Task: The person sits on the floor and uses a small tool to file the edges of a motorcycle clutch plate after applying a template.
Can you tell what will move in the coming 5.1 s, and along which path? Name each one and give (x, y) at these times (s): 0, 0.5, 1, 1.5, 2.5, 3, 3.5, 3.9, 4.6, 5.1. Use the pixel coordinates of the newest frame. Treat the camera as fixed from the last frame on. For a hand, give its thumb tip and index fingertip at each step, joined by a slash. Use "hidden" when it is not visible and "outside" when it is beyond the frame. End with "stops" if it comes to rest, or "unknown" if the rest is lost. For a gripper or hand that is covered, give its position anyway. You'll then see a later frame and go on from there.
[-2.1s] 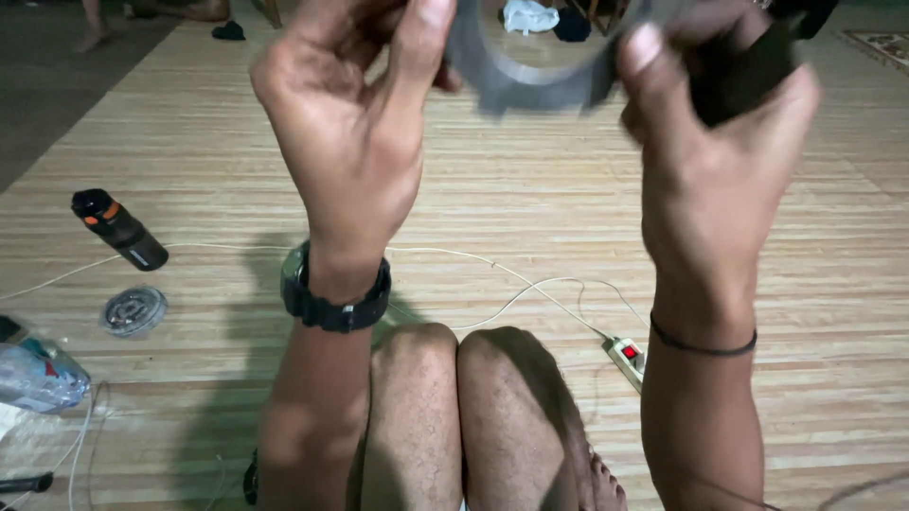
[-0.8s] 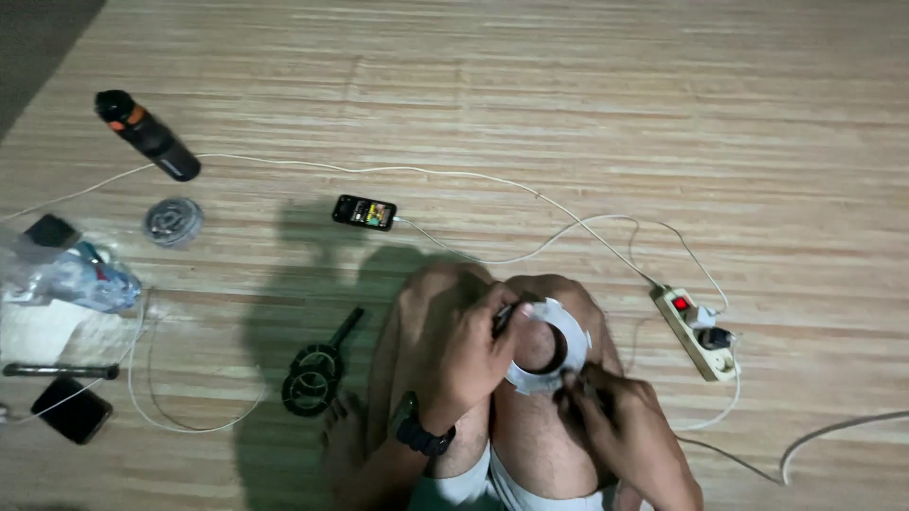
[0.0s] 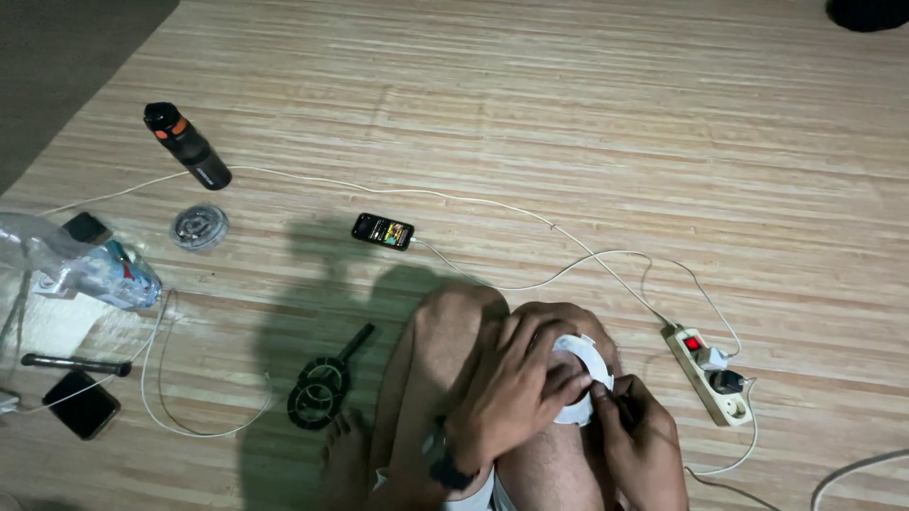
silver metal clutch plate ring: (568, 379) (545, 386) (549, 385) (544, 376) (541, 374) (540, 376) stops
small dark piece of sandpaper: (616, 402) (605, 413) (593, 405) (583, 356) (593, 377) (587, 363) (580, 353) (585, 370) (577, 355) (584, 370)
left hand: (588, 377)/(571, 328) (580, 428)/(551, 340) (574, 431)/(553, 338) (567, 415)/(536, 323) (563, 414)/(532, 322) (564, 417)/(529, 324) (565, 422)/(534, 328) (567, 422)/(534, 331) (562, 423)/(528, 325) (561, 426)/(534, 329)
right hand: (600, 399)/(601, 410) (649, 415)/(602, 400) (590, 412)/(600, 422) (576, 362)/(590, 371) (587, 382)/(602, 393) (580, 369)/(600, 378) (575, 359)/(591, 369) (580, 375)/(599, 381) (573, 363)/(591, 375) (579, 376)/(589, 390)

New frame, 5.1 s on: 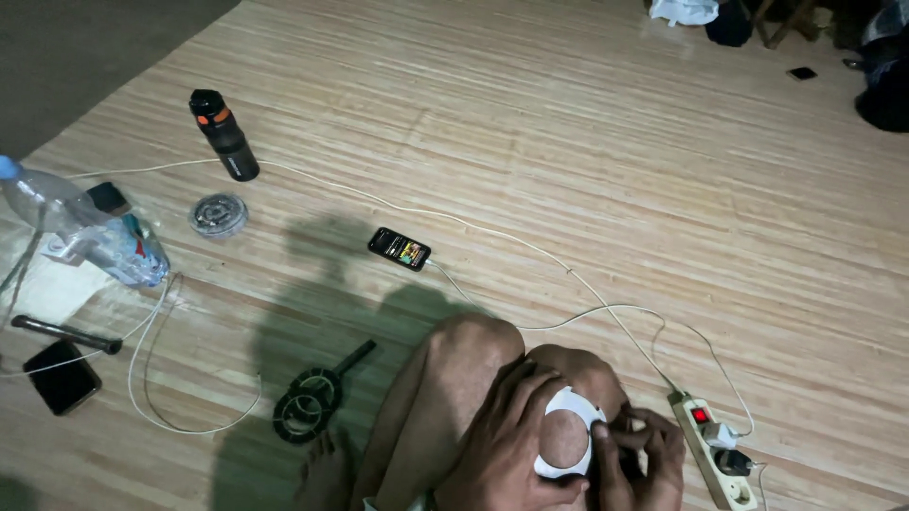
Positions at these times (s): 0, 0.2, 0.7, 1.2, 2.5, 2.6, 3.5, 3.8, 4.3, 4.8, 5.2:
small dark piece of sandpaper: (604, 426) (604, 408) (603, 400) (602, 414) (598, 407) (599, 405) (602, 425) (604, 419) (601, 427) (603, 433) (600, 421)
right hand: (598, 431)/(607, 449) (600, 415)/(613, 435) (597, 406)/(611, 429) (597, 421)/(608, 441) (595, 412)/(606, 423) (596, 410)/(609, 435) (599, 431)/(609, 454) (601, 425)/(611, 449) (596, 434)/(607, 453) (597, 438)/(606, 459) (594, 427)/(607, 447)

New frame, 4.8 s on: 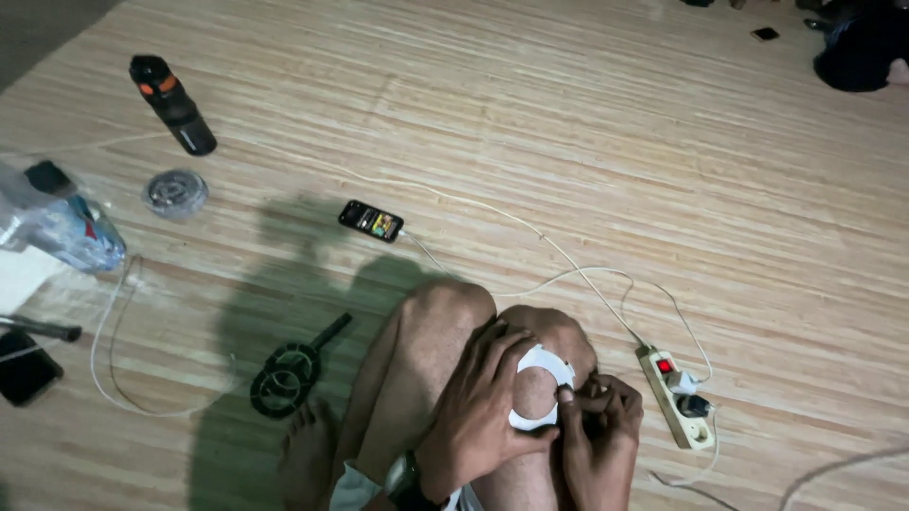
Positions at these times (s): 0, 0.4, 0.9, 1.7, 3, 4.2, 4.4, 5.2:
small dark piece of sandpaper: (568, 392) (565, 381) (561, 388) (567, 362) (576, 397) (574, 390) (571, 378) (564, 378)
left hand: (556, 434)/(532, 336) (549, 432)/(529, 335) (554, 433)/(538, 335) (557, 433)/(539, 333) (564, 438)/(542, 342) (558, 429)/(541, 337) (554, 425)/(536, 335) (525, 375)/(532, 342)
right hand: (562, 396)/(571, 416) (559, 386)/(572, 404) (557, 393)/(571, 390) (561, 371)/(567, 386) (573, 402)/(586, 421) (566, 393)/(581, 414) (565, 382)/(576, 397) (559, 379)/(572, 397)

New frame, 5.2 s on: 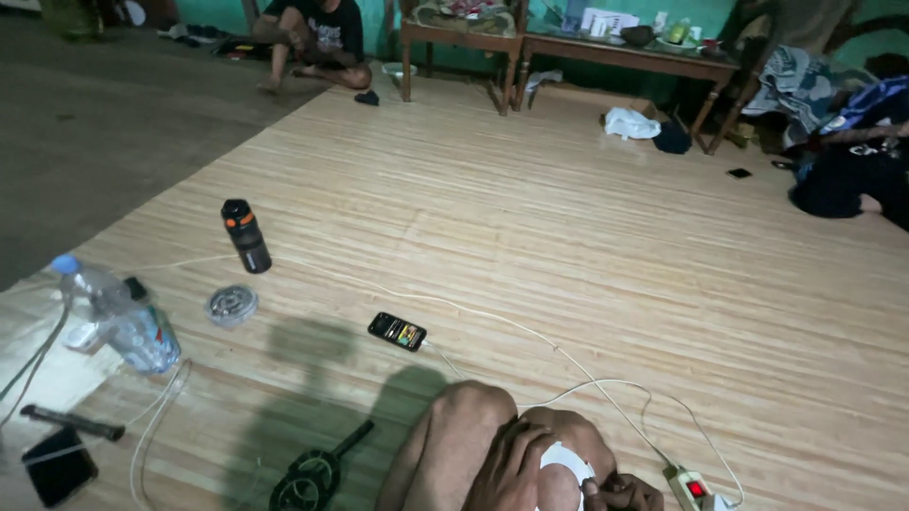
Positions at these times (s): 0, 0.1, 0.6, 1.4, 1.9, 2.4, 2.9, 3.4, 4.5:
silver metal clutch plate ring: (560, 481) (562, 484) (559, 480) (568, 501) (566, 487) (560, 486) (557, 477) (558, 487) (557, 493)
small dark piece of sandpaper: (594, 484) (596, 473) (591, 454) (604, 479) (598, 457) outside (598, 488) (597, 485) (580, 453)
left hand: (552, 472)/(557, 436) (549, 470)/(558, 435) outside/(557, 427) outside/(565, 443) outside/(568, 434) outside/(568, 435) outside/(541, 426) outside/(552, 434) outside/(549, 441)
right hand: (589, 486)/(604, 506) (593, 477)/(610, 498) (587, 461)/(599, 480) (597, 482)/(610, 504) (592, 464)/(604, 477) outside (593, 493)/outside (590, 490)/(606, 507) (575, 455)/(586, 476)

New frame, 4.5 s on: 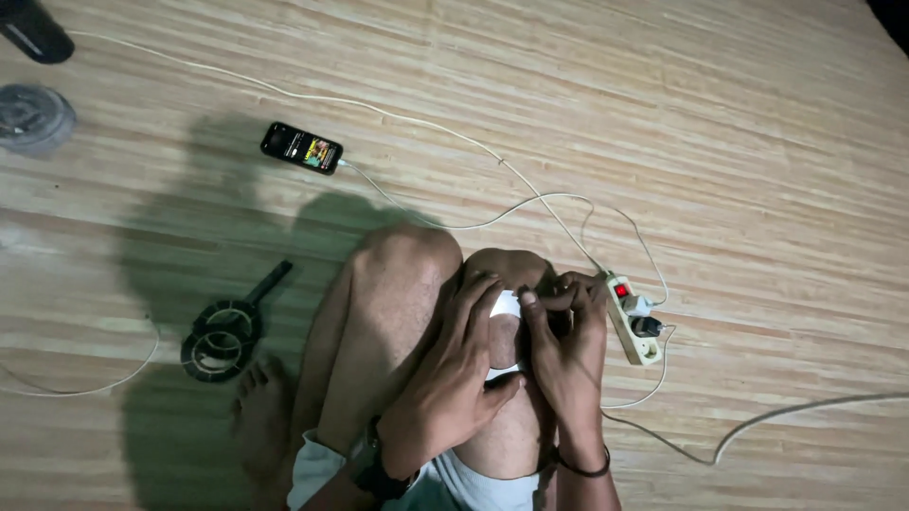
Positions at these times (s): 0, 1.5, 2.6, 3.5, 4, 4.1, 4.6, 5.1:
small dark piece of sandpaper: (528, 294) (537, 309) (534, 304) (535, 314) (528, 315) (525, 312) (540, 324) (540, 322)
left hand: (521, 382)/(497, 286) (516, 383)/(499, 285) (519, 386)/(499, 284) (511, 388)/(501, 291) (512, 390)/(501, 289) stops
right hand: (523, 297)/(533, 315) (528, 314)/(542, 332) (524, 307)/(539, 326) (531, 322)/(554, 325) (523, 319)/(549, 260) (523, 316)/(541, 255) (536, 334)/(539, 263) (538, 331)/(537, 260)

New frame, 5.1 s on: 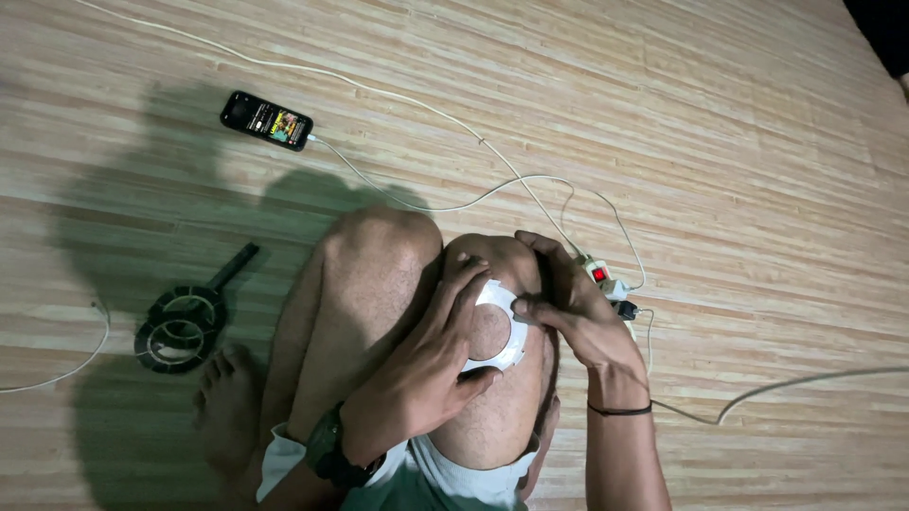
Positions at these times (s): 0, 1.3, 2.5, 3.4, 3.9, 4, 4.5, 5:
silver metal clutch plate ring: (487, 328) (482, 329) (487, 318) (489, 318) (481, 318) (481, 319) (482, 333) (495, 306)
small dark piece of sandpaper: (520, 304) (502, 300) (506, 312) (507, 312) (504, 307) (506, 331) (527, 267) (577, 285)
left hand: (489, 380)/(484, 273) (484, 380)/(479, 270) (500, 358)/(472, 258) (502, 358)/(487, 261) (492, 357)/(481, 260) (494, 359)/(480, 262) (489, 343)/(474, 299) (508, 284)/(495, 255)
right hand: (518, 313)/(516, 240) (497, 304)/(502, 250) (503, 314)/(529, 248) (506, 317)/(550, 265) (504, 311)/(545, 263) (505, 337)/(540, 290) (531, 291)/(541, 281) (579, 293)/(562, 275)

